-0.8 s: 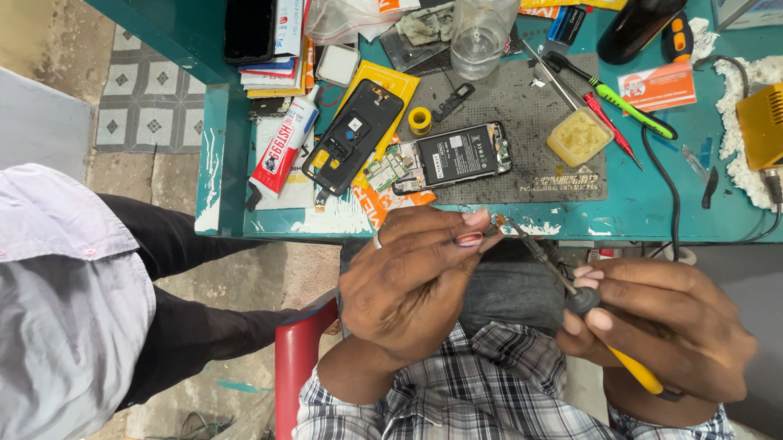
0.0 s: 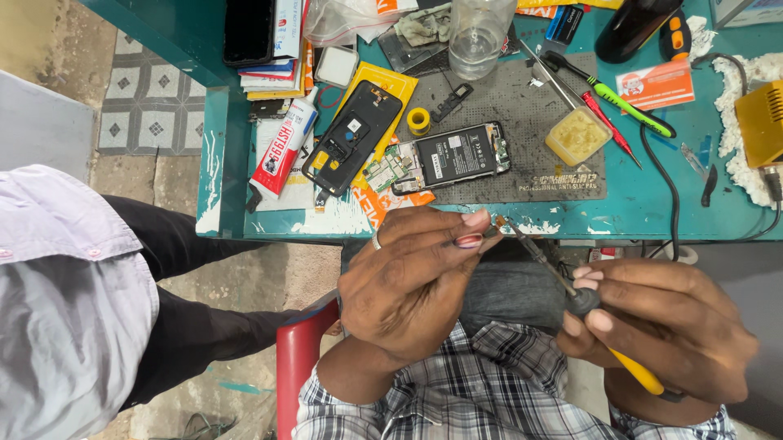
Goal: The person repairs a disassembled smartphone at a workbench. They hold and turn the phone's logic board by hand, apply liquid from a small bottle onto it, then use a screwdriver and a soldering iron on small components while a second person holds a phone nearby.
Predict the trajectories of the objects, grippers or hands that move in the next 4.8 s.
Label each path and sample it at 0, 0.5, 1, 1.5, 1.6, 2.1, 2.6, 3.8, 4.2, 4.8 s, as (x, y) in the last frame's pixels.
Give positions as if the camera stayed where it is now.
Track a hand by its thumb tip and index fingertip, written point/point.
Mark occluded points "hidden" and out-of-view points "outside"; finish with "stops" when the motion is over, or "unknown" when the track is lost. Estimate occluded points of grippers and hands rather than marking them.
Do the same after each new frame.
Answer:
soldering iron with yellow handle: (584, 301) (586, 302) (620, 301) (598, 302) (597, 304) (594, 304) (596, 299) (597, 302) (594, 305) (594, 307)
left hand: (481, 244)/(466, 241) (485, 246)/(473, 243) (467, 227)/(449, 207) (465, 232)/(436, 192) (466, 231)/(436, 187) (471, 235)/(439, 196) unknown
right hand: (559, 312)/(591, 315) (557, 309)/(590, 312) (597, 309)/(643, 301) (568, 305)/(601, 315) (566, 303)/(597, 314) (579, 307)/(603, 315) (577, 308)/(604, 310) (585, 317)/(601, 316) (583, 320)/(601, 318) (574, 316)/(602, 318)

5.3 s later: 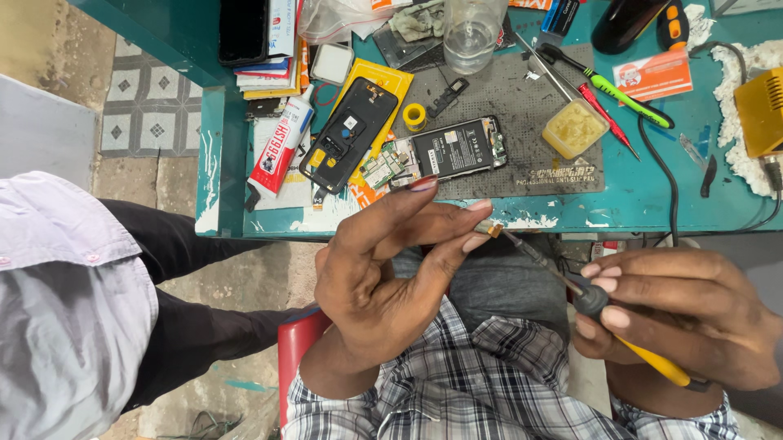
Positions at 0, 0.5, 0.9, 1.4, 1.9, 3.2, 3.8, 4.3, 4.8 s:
left hand: (464, 236)/(419, 190) (462, 239)/(420, 192) (463, 243)/(423, 197) (460, 242)/(423, 196) (462, 239)/(421, 195) (466, 240)/(400, 200) (462, 247)/(406, 212) (463, 246)/(409, 220) (468, 250)/(414, 223)

